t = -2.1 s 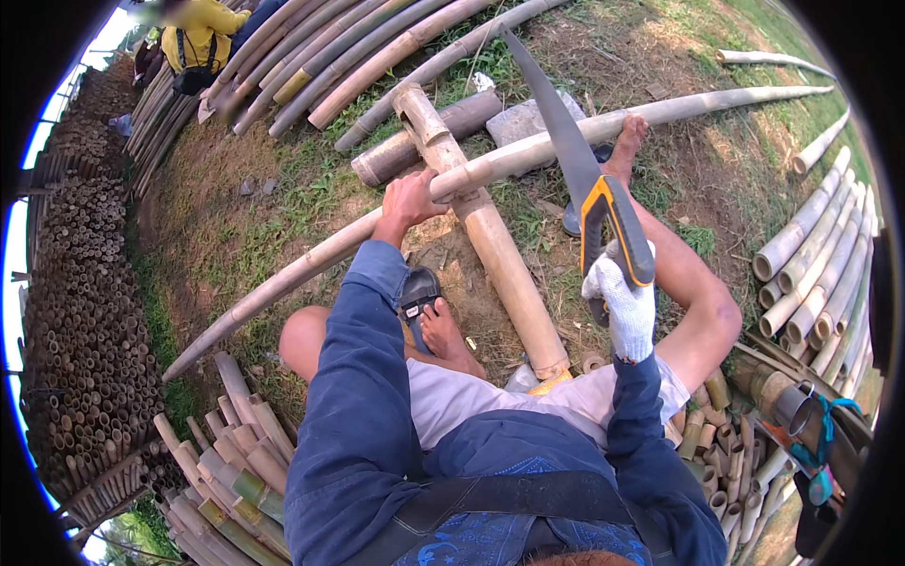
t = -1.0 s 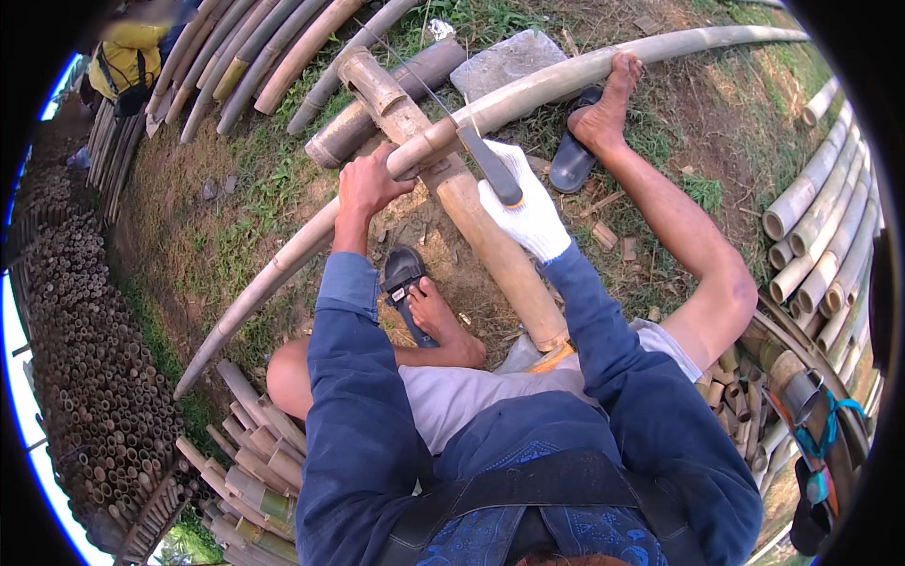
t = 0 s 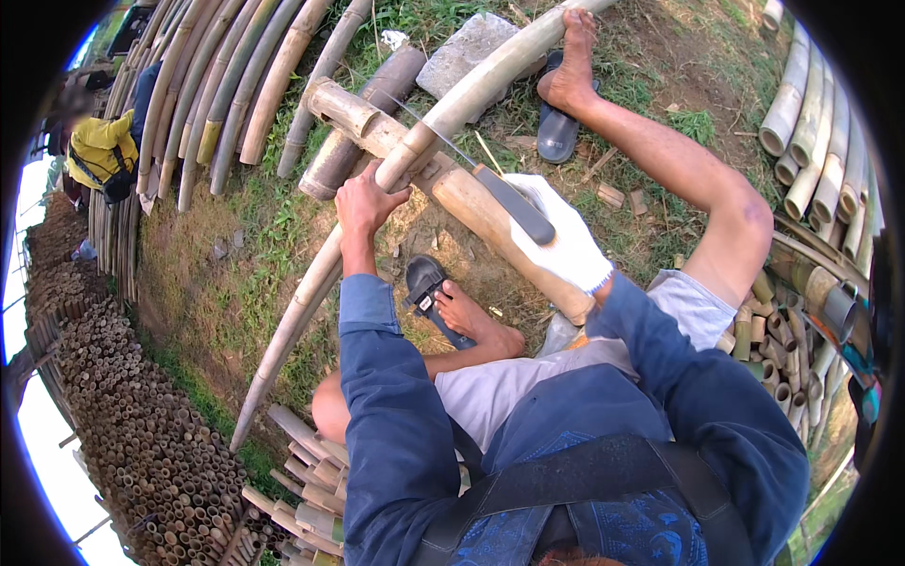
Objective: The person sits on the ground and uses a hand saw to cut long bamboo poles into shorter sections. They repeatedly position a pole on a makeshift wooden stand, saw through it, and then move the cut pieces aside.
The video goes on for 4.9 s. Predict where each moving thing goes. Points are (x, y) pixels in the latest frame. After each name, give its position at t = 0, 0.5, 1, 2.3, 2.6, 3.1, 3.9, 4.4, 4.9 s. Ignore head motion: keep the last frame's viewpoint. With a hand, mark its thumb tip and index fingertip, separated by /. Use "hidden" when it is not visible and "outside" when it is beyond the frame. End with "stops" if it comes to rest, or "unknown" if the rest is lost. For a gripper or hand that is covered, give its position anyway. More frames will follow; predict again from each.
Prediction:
hand saw with black and yellow handle: (467, 160) (505, 203) (423, 126) (433, 117) (528, 228) (509, 203) (533, 214) (551, 225) (532, 219)
split bamboo measuring strip: (308, 286) (314, 279) (289, 262) stops
left hand: (408, 193)/(379, 162) (410, 192)/(380, 162) (384, 189)/(347, 163) (398, 197)/(366, 167) (397, 211)/(368, 184) (393, 198)/(363, 173) (402, 199)/(370, 174) stops
right hand: (512, 231)/(508, 186) (543, 264)/(541, 218) (458, 184)/(459, 142) (468, 170)/(466, 132) (578, 319)/(581, 266) (561, 268)/(554, 229) (584, 273)/(575, 242) (600, 305)/(590, 261) (575, 286)/(572, 242)

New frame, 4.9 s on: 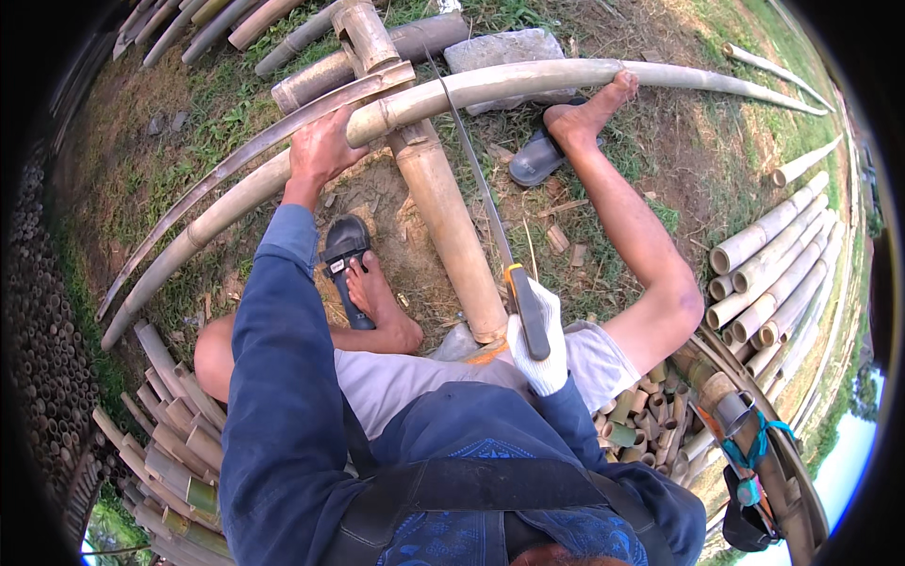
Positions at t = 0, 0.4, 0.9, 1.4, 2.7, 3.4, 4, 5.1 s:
hand saw with black and yellow handle: (496, 229) (461, 91) (470, 93) (478, 142) (450, 187) (397, 101) stops
long bamboo pole: (467, 88) (481, 79) (481, 81) (463, 69) (447, 96) (437, 31) (436, 31) (421, 35)
left hand: (366, 150)/(350, 112) (371, 139)/(355, 102) (372, 141)/(356, 96) (365, 136)/(349, 95) (324, 116)/(307, 89) (341, 86)/(338, 49) (347, 83)/(343, 46) (341, 89)/(344, 45)
right hand: (508, 308)/(524, 267) (470, 166)/(485, 133) (471, 169)/(483, 134) (481, 220)/(493, 183) (450, 253)/(468, 224) (405, 185)/(423, 155) (408, 180)/(427, 150) (414, 191)/(434, 160)

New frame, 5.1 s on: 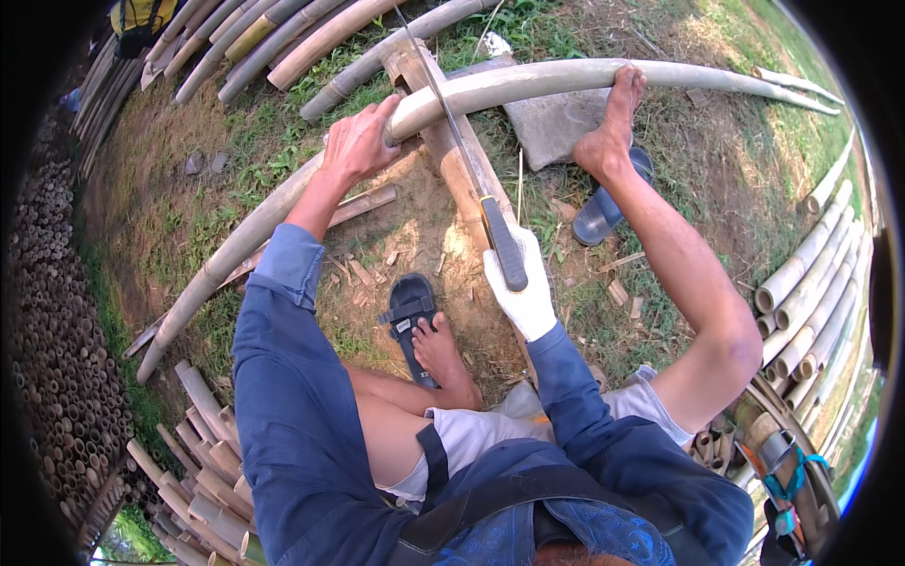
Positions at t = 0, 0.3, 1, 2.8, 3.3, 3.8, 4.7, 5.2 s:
hand saw with black and yellow handle: (468, 167) (487, 157) (492, 159) (457, 161) (432, 119) stops
long bamboo pole: (481, 91) (459, 98) (441, 97) (515, 89) (539, 139) stops
short bamboo pole section: hidden hidden hidden hidden (254, 296) (271, 297) (200, 549) outside
left hand: (398, 148)/(398, 99) (275, 174)/(240, 173) (199, 207)/(206, 220) (407, 159)/(403, 116) (425, 286)/(409, 214) (212, 205)/(163, 231) outside/(190, 559) outside
right hand: (483, 260)/(504, 228) (490, 254)/(504, 225) (490, 256)/(505, 229) (453, 248)/(465, 220) (451, 236)/(451, 200) (547, 187)/(532, 180) (525, 7)/(458, 37) (253, 561)/(206, 539)

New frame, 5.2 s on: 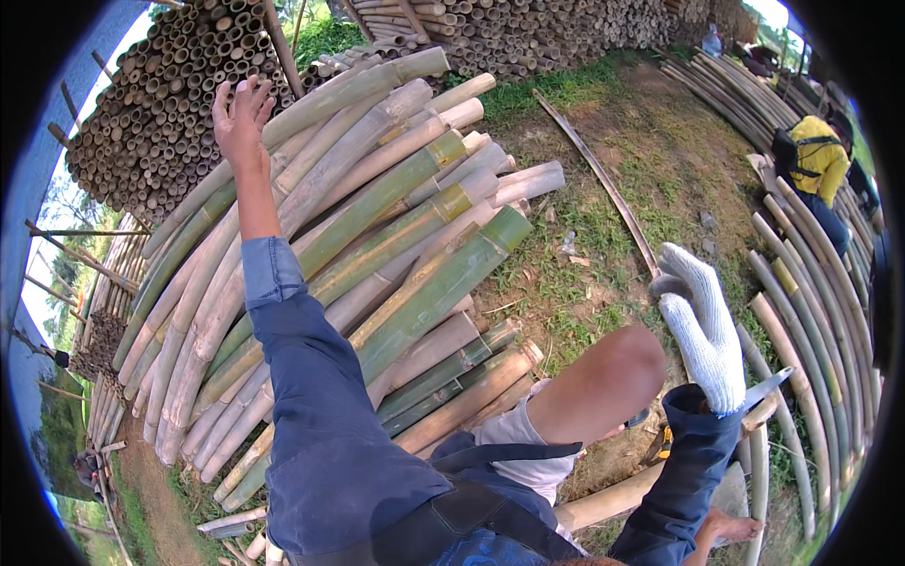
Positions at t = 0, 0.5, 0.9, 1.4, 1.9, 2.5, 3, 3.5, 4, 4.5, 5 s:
hand saw with black and yellow handle: (756, 393) (756, 393) (760, 436) (754, 431) hidden outside outside outside outside stops
long bamboo pole: (759, 474) (759, 474) (759, 474) (759, 474) (774, 523) (724, 565) (759, 510) (741, 492) (756, 499) (749, 497) (709, 378)
left hand: (243, 84)/(233, 83) (691, 338)/(695, 327) (724, 429)/(732, 398) (712, 399)/(701, 403) (736, 429)/(761, 420) (656, 285)/(672, 269) (700, 407)/(730, 399) (649, 262)/(669, 244) (692, 369)/(719, 361) (673, 328)/(697, 323) (638, 278)/(624, 253)
right hand: (665, 301)/(668, 251) (683, 482)/(682, 479) (664, 452)/(677, 456) (677, 433)/(687, 444) outside outside (733, 536)/(729, 547) (738, 534)/(730, 547) (701, 565)/outside (716, 504)/(737, 487) (722, 493)/(753, 473)

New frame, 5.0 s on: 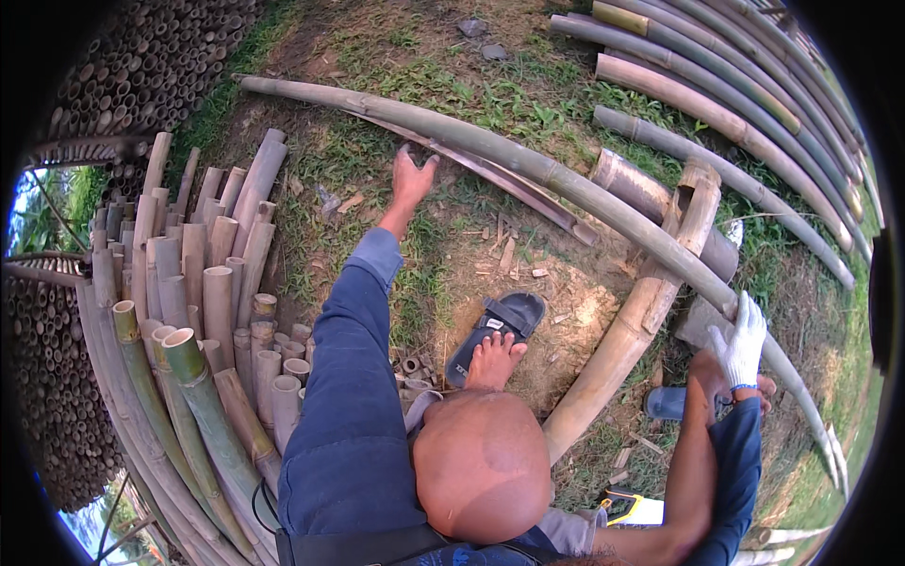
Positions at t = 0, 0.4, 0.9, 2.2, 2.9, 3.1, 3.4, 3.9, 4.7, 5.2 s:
hand saw with black and yellow handle: (636, 511) (636, 511) (636, 511) (636, 511) (636, 511) (636, 511) (737, 542) (729, 540) (731, 442) (683, 382)
long bamboo pole: (608, 209) (589, 195) (588, 199) (682, 265) (689, 264) (716, 285) (715, 289) (686, 273) (669, 288) (671, 300)
split bamboo measuring strip: (474, 163) (464, 166) (444, 195) (560, 156) (563, 132) (543, 127) stops
left hand: (437, 158)/(406, 144) (437, 143)/(446, 142) (428, 176)/(438, 181) (499, 125)/(468, 106) (599, 225)/(628, 191) (605, 225)/(633, 200) (536, 191)/(559, 166) (593, 238)/(604, 203) (651, 308)/(655, 259) (667, 320)/(666, 273)
right hand: (718, 330)/(746, 290) (720, 328)/(745, 289) (686, 305)/(705, 270) (707, 278)/(716, 252) (774, 347)/(788, 334) (726, 434)/(737, 438) (783, 366)/(777, 359) (752, 383)/(752, 382) (662, 478)/(673, 471) (620, 434)/(644, 428)

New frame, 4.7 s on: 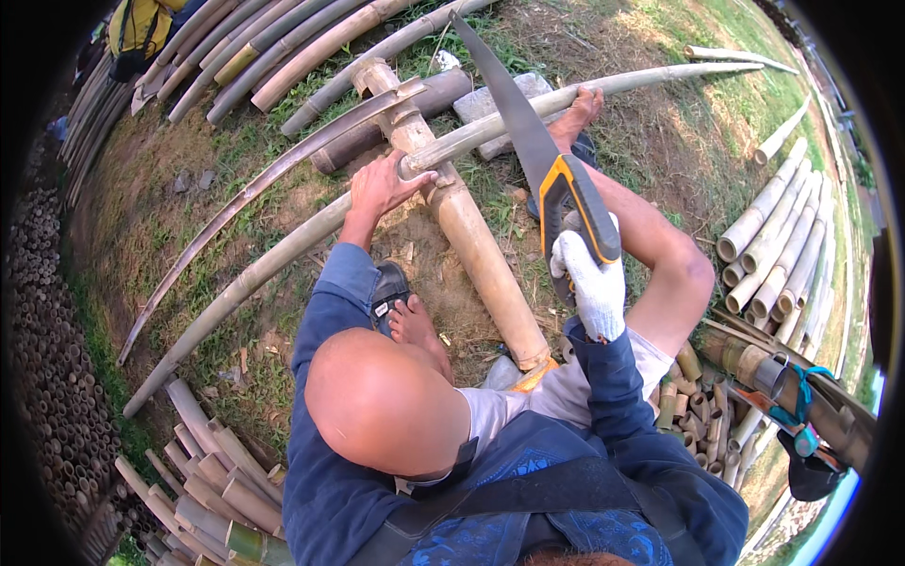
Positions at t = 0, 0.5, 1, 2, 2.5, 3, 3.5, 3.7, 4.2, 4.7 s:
hand saw with black and yellow handle: (537, 153) (495, 179) (515, 223) (482, 155) (482, 140) (478, 132) (480, 123) (491, 202) (485, 166) (476, 143)
long bamboo pole: (431, 153) (445, 154) (445, 154) (446, 149) (444, 148) (460, 140) (475, 136) (446, 145) stops
left hand: (432, 178)/(401, 154) (453, 168)/(417, 149) (443, 181)/(404, 166) (441, 178)/(404, 164) (446, 174)/(408, 159) (443, 176)/(411, 158) (442, 175)/(410, 157) (428, 174)/(399, 148) (437, 177)/(406, 162) (444, 174)/(411, 159)
right hand: (563, 240)/(566, 225) (510, 260)/(523, 235) (542, 309)/(553, 268) (496, 223)/(506, 190) (491, 202)/(500, 173) (485, 194)/(496, 165) (476, 178)/(487, 152) (518, 289)/(527, 248) (501, 238)/(509, 207) (487, 201)/(495, 174)

